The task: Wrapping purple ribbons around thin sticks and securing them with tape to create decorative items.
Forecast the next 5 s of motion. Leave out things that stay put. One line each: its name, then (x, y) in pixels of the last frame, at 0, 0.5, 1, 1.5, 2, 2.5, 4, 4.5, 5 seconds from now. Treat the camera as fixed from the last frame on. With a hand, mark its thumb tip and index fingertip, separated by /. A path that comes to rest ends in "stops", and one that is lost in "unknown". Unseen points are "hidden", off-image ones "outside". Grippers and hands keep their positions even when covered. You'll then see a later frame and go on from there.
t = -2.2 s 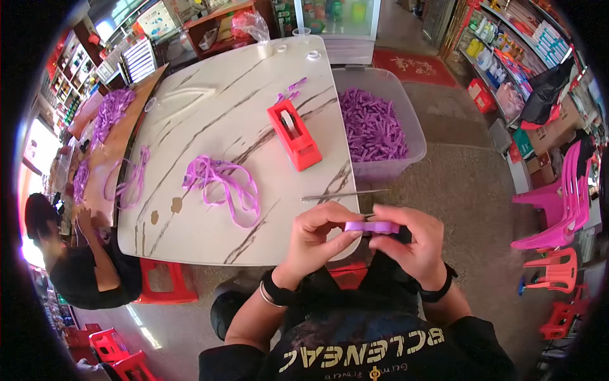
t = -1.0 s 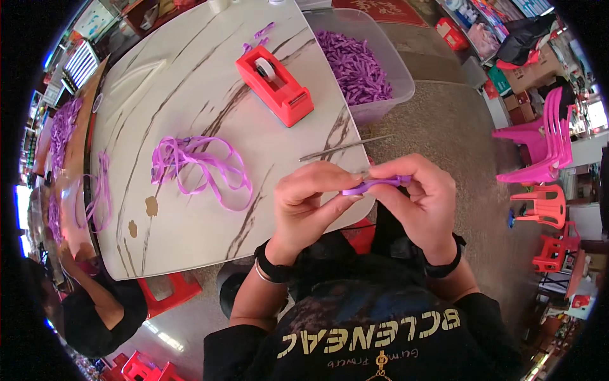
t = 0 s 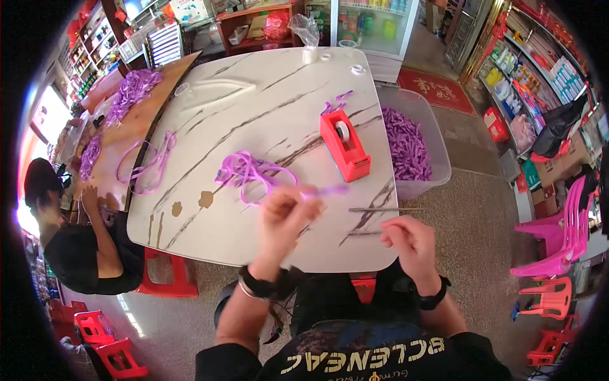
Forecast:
folded purple ribbon bundle: (325, 191) (318, 107) stops
purple ribbon: hidden hidden hidden hidden (243, 164) (315, 133) (397, 234) (435, 236) (458, 297)
left hand: (310, 202)/(312, 198) (344, 93)/(300, 33) (291, 132)/(258, 91) (267, 189)/(265, 185) (240, 159)/(234, 162) (317, 63)/(319, 87) (281, 171)/(292, 168) (324, 227)/(339, 214) (447, 276)/(464, 228)
right hand: (388, 229)/(381, 229) (364, 247)/(364, 245) (360, 245)/(358, 243) (434, 243)/(427, 241) (493, 243)/(488, 240) (456, 229)/(463, 193) (480, 254)/(470, 262) (474, 241)/(475, 236) (456, 300)/(454, 306)

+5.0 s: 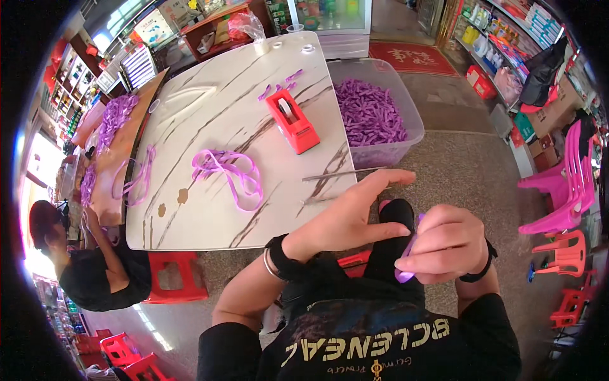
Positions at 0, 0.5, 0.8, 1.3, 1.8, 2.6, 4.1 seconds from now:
purple ribbon: (409, 255) (400, 254) (406, 218) (398, 213) (396, 214) (414, 187) (382, 220)
left hand: (403, 233)/(413, 176) (409, 235)/(415, 234) (405, 224)/(411, 214) (376, 212)/(380, 202) (382, 213)/(383, 198) (411, 187)/(409, 189) (369, 211)/(362, 222)
right hand: (411, 260)/(402, 267) (424, 283)/(422, 277) (431, 228)/(429, 183) (399, 213)/(402, 200) (403, 211)/(404, 199) (403, 213)/(391, 207) (388, 222)/(402, 189)

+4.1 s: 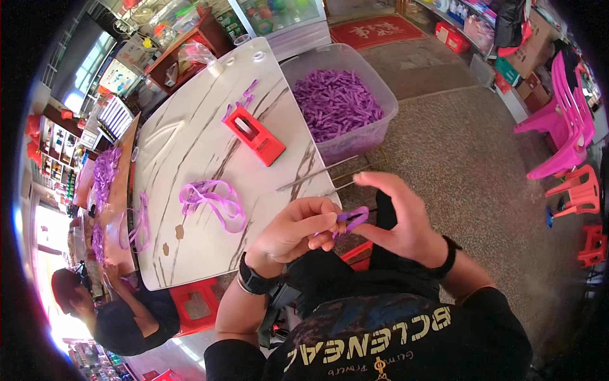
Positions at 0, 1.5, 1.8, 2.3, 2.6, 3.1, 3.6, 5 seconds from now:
purple ribbon: (350, 219) (366, 210) (362, 210) (366, 214) (372, 205) (360, 160) (347, 182) (375, 224)
left hand: (333, 214)/(330, 225) (351, 214)/(350, 213) (349, 213)/(349, 213) (354, 219)/(356, 216) (358, 204)/(361, 193) (335, 157)/(336, 156) (341, 161)/(337, 159) (343, 152)/(336, 152)
right hand: (360, 218)/(364, 183) (370, 218)/(371, 210) (374, 210)/(374, 205) (373, 213)/(372, 216) (388, 196)/(387, 203) (367, 166)/(365, 167) (353, 175)/(349, 176) (401, 294)/(396, 293)

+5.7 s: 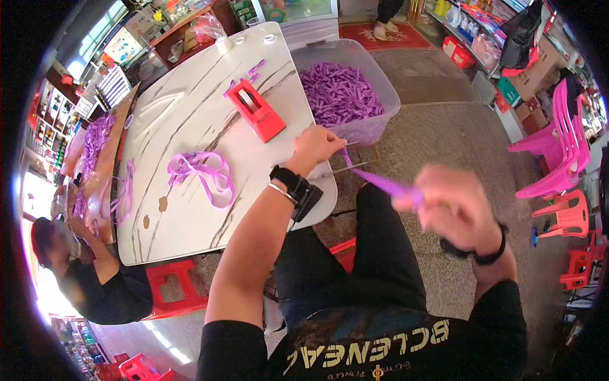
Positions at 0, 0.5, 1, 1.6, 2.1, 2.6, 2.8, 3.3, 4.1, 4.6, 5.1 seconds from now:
purple ribbon: (373, 179) (332, 122) (347, 163) (358, 189) (351, 162) (359, 188) (358, 189) (363, 186) (344, 151) (349, 164) (349, 164)
right hand: (423, 209)/(401, 198) (316, 72)/(306, 78) (347, 139)/(350, 147) (382, 232)/(371, 237) (370, 152)/(361, 163) (379, 231)/(372, 235) (378, 230)/(370, 236) (387, 224)/(377, 228) (337, 122)/(330, 127) (355, 174)/(351, 181) (353, 174)/(352, 176)

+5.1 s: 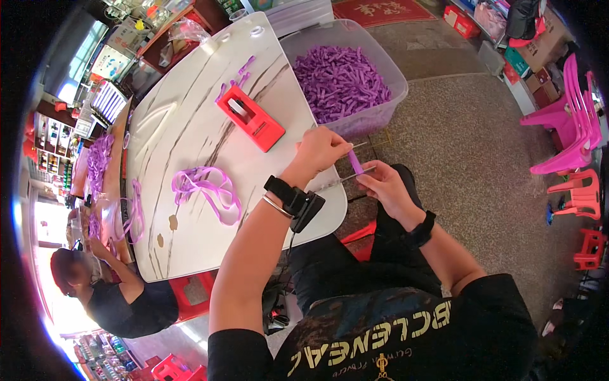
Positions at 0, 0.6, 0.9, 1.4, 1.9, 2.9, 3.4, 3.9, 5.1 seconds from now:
piece of clear tape: hidden hidden hidden hidden hidden (276, 140) (324, 141) (355, 162) hidden
left hand: (348, 150)/(344, 151) (347, 189)/(357, 197) (346, 184)/(354, 191) (346, 189)/(347, 193) (353, 194)/(351, 190) (354, 198)/(349, 200) (352, 196)/(351, 190) (351, 195)/(365, 177) (350, 196)/(363, 180)
right hand: (361, 174)/(360, 175) (363, 178)/(359, 181) (364, 177)/(359, 180) (375, 149)/(376, 159) (253, 115)/(265, 118) (275, 141)/(281, 143) (320, 132)/(330, 132) (357, 161)/(367, 157) (349, 160)/(338, 166)

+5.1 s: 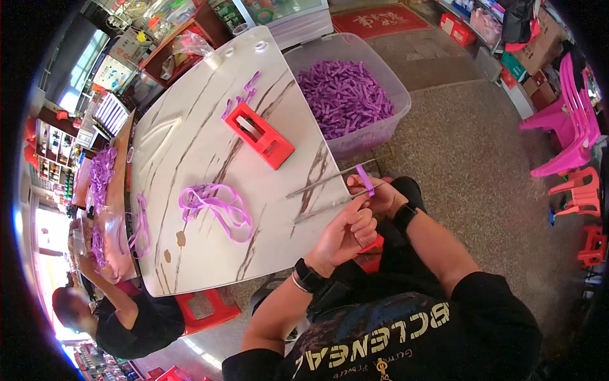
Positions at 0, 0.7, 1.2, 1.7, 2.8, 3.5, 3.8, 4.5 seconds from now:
purple ribbon: (365, 180) (365, 181) (366, 180) (367, 181) (368, 179) (379, 174) (410, 192) (254, 117)
left hand: (361, 213)/(373, 197) (360, 213)/(374, 194) (361, 213)/(372, 194) (362, 213)/(374, 192) (362, 213)/(373, 196) (363, 208)/(379, 195) (386, 213)/(386, 182) (226, 196)/(219, 194)
right hand: (357, 177)/(347, 182) (373, 165)/(370, 176) (369, 174)/(364, 178) (357, 178)/(351, 187) (364, 174)/(352, 182) (381, 159)/(374, 169) (407, 186)/(404, 197) (264, 124)/(278, 119)

